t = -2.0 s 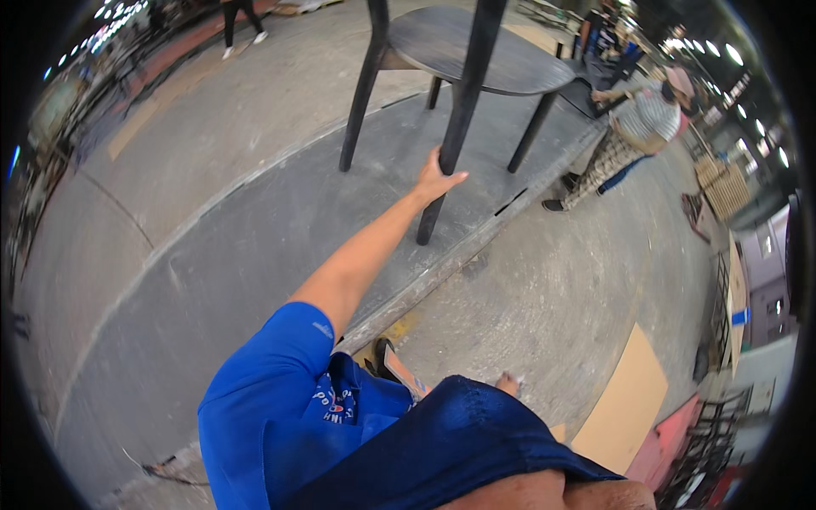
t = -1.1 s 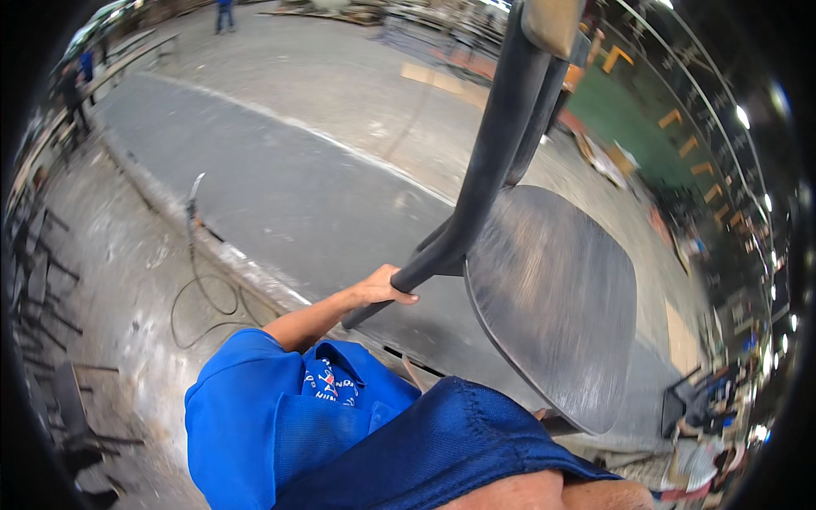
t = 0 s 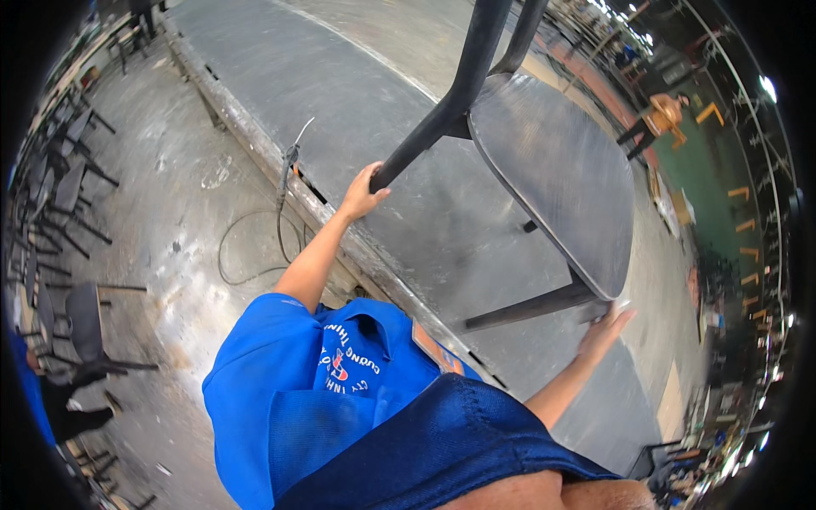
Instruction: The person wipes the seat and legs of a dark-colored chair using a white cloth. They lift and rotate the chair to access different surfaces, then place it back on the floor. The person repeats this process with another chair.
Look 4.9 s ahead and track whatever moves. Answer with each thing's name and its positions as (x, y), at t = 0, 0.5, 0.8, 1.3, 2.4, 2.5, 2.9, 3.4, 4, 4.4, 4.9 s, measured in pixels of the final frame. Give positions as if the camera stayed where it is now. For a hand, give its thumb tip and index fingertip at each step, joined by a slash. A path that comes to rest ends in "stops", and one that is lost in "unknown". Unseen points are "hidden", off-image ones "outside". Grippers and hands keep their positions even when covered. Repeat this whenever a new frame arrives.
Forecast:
dark wooden chair: (548, 185) (553, 180) (550, 179) (516, 198) (490, 234) (493, 233) (499, 199) (490, 213) (497, 250) (501, 261) (487, 195)
air blow gun with hose: (292, 156) (300, 164) (272, 139) (255, 285) (553, 155) (503, 163) (206, 247) (40, 353) hidden (446, 92) (309, 246)
pale sandpaper sheet: (621, 307) hidden hidden hidden (575, 365) (577, 361) (587, 333) (580, 329) (566, 331) (566, 338) (594, 296)
left hand: (387, 191)/(377, 165) (301, 178)/(289, 173) (270, 150)/(280, 145) (246, 285)/(265, 241) (590, 231)/(558, 148) (523, 204)/(485, 147) (195, 289)/(181, 241) (58, 376)/(40, 353) unknown
right hand: (631, 315)/(610, 295) (633, 257)/(634, 281) (630, 257)/(631, 282) (614, 288)/(611, 315) (559, 344)/(554, 353) (561, 341)/(557, 349) (582, 307)/(572, 315) (568, 311)/(563, 303) (538, 327)/(549, 314) (539, 332)/(551, 321) (569, 277)/(573, 272)

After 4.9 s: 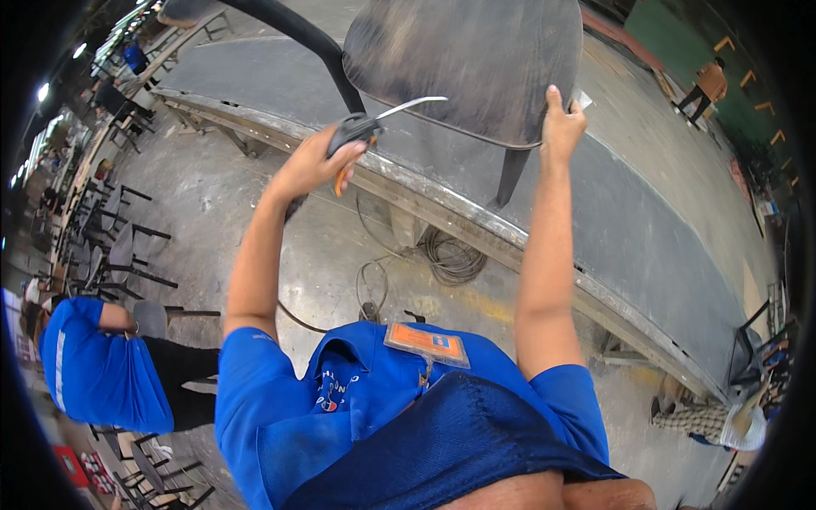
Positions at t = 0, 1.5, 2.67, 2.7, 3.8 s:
dark wooden chair: (462, 61) (581, 21) (433, 49) (434, 48) (423, 43)
pale sandpaper sheet: (583, 101) hidden (534, 97) (533, 96) (525, 85)
left hand: (363, 146)/(363, 144) (343, 178)/(344, 171) (229, 21)/(228, 11) (230, 4)/outside outside
right hand: (549, 89)/(558, 94) (642, 102)/(643, 109) (514, 97)/(512, 90) (512, 97)/(510, 89) (504, 88)/(508, 84)

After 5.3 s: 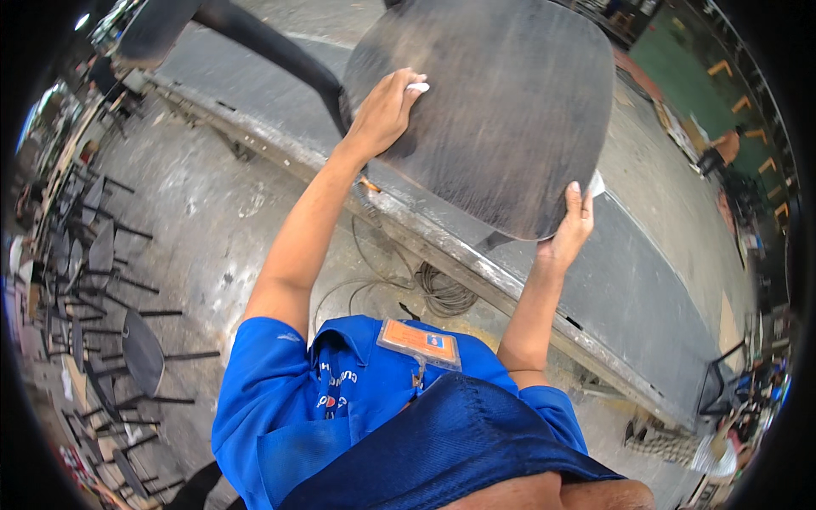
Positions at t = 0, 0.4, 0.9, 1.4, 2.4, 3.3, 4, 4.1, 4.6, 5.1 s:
dark wooden chair: (482, 112) (467, 123) (462, 125) (460, 120) (449, 106) (446, 106) (451, 91) (447, 92) (440, 86) (436, 86)
pale sandpaper sheet: (595, 185) (584, 216) (577, 224) (579, 208) (582, 189) (556, 192) (544, 173) (543, 169) (558, 152) (560, 157)
small white cloth wad: (418, 87) (470, 40) (573, 34) (561, 15) (517, 134) (541, 104) (507, 53) (499, 67) (498, 91) (533, 62)
left hand: (416, 88)/(415, 81) (466, 41)/(468, 30) (573, 34)/(576, 17) (561, 12)/(555, 3) (512, 136)/(533, 119) (538, 105)/(542, 95) (509, 56)/(513, 47) (500, 68)/(503, 59) (497, 93)/(502, 84) (528, 62)/(543, 50)
right hand: (575, 184)/(576, 172) (554, 218)/(562, 205) (546, 229)/(556, 216) (549, 211)/(557, 200) (550, 189)/(558, 183) (520, 196)/(534, 190) (506, 180)/(516, 169) (507, 172)/(520, 163) (529, 152)/(532, 139) (536, 156)/(537, 148)

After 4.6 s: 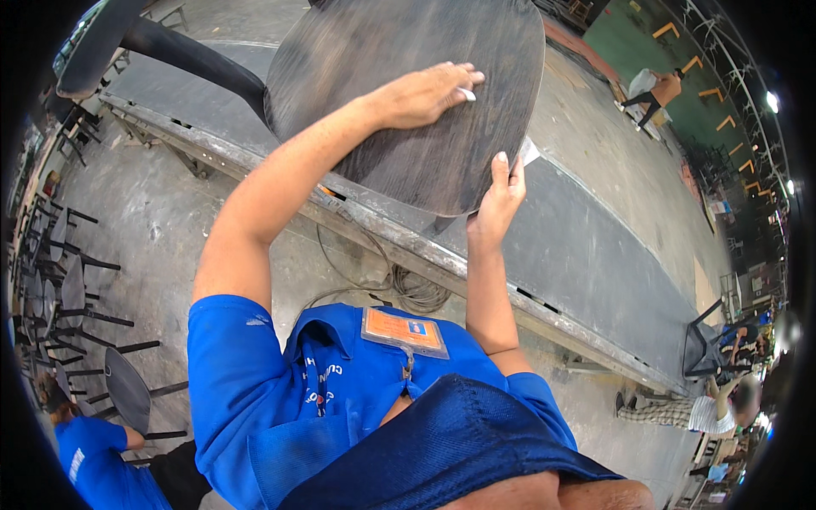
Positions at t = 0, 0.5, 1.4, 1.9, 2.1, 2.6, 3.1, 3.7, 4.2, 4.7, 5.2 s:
dark wooden chair: (405, 92) (400, 92) (394, 88) (389, 98) (389, 98) (379, 102) (368, 100) (368, 85) (380, 63) (413, 49) (422, 69)
pale sandpaper sheet: (529, 152) (532, 157) (524, 157) (524, 147) (522, 147) (516, 159) (504, 149) (500, 126) (505, 107) (512, 85) (485, 107)
small white cloth wad: (467, 94) (500, 62) (476, 63) (385, 127) (311, 136) (274, 101) (313, 190) (329, 186) (237, 102) (286, 88) (285, 109)
left hand: (466, 97)/(470, 87) (495, 62)/(510, 49) (471, 61)/(488, 47) (377, 132)/(402, 105) (308, 136)/(327, 107) (272, 103)/(267, 84) (310, 187)/(307, 176) (336, 183)/(335, 176) (237, 103)/(244, 103) (283, 89)/(291, 94) (285, 104)/(294, 112)
right hand: (501, 155)/(502, 140) (508, 158)/(508, 149) (497, 162)/(501, 155) (499, 151)/(501, 142) (501, 149)/(502, 141) (493, 163)/(499, 153) (482, 150)/(481, 140) (472, 127)/(472, 118) (484, 106)/(483, 102) (502, 78)/(497, 85) (431, 179)/(460, 162)

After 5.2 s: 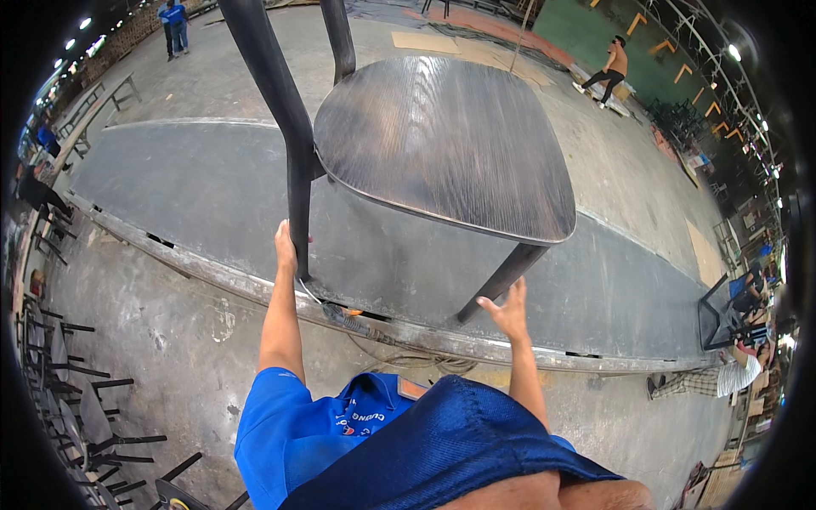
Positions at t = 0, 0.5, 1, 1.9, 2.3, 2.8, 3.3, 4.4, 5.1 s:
dark wooden chair: (440, 147) (451, 103) (455, 53) (469, 55) (470, 46) (459, 62) (442, 70) (438, 68) (450, 66)
air blow gun with hose: (335, 311) (335, 311) (335, 311) (335, 311) (335, 311) (353, 307) (405, 307) (320, 317) (230, 319)
pale sandpaper sheet: (552, 223) (524, 254) (527, 196) (553, 150) (551, 149) (518, 179) hidden hidden hidden
small white cloth wad: (286, 222) (270, 193) (298, 261) hidden hidden hidden hidden hidden hidden
left hand: (285, 217)/(298, 223) (261, 193)/(277, 201) (298, 265)/(295, 264) (327, 323)/(326, 321) (325, 322)/(324, 323) (370, 311)/(358, 314) (419, 303)/(399, 270) (319, 307)/(317, 313) (245, 306)/(234, 312)
right hand: (486, 291)/(513, 268) (519, 274)/(524, 280) (528, 197)/(533, 199) (559, 144)/(563, 148) (559, 141)/(561, 142) (518, 168)/(521, 174) (493, 178)/(497, 188) (468, 177)/(480, 177) (474, 161)/(482, 167)

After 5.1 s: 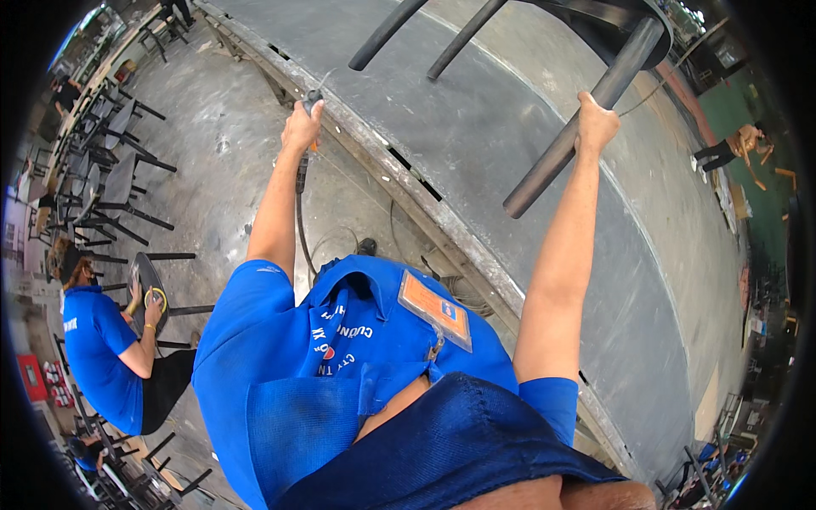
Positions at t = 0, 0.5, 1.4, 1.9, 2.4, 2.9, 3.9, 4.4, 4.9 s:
dark wooden chair: (593, 15) (585, 26) outside outside (467, 16) (513, 60) (678, 105) (689, 98) (674, 107)
air blow gun with hose: (311, 105) (391, 145) (388, 139) (388, 139) (388, 139) (388, 139) (388, 139) (394, 145) (368, 98)
pale sandpaper sheet: hidden (593, 114) (572, 104) (557, 119) (570, 161) (579, 196) hidden hidden hidden
left hand: (330, 103)/(316, 109) (399, 151)/(391, 156) (381, 150)/(369, 129) (487, 201)/(481, 192) (356, 189)/(346, 191) (359, 213)/(349, 207) (426, 121)/(420, 116) (400, 154)/(386, 150) (366, 97)/(373, 95)
right hand: (583, 95)/(588, 108) (595, 97)/(598, 108) (573, 101)/(582, 111) (531, 123)/(547, 125) (520, 128)/(531, 133) (568, 206)/(573, 209) (681, 274)/(679, 281) (689, 269)/(687, 280) (684, 255)/(679, 269)

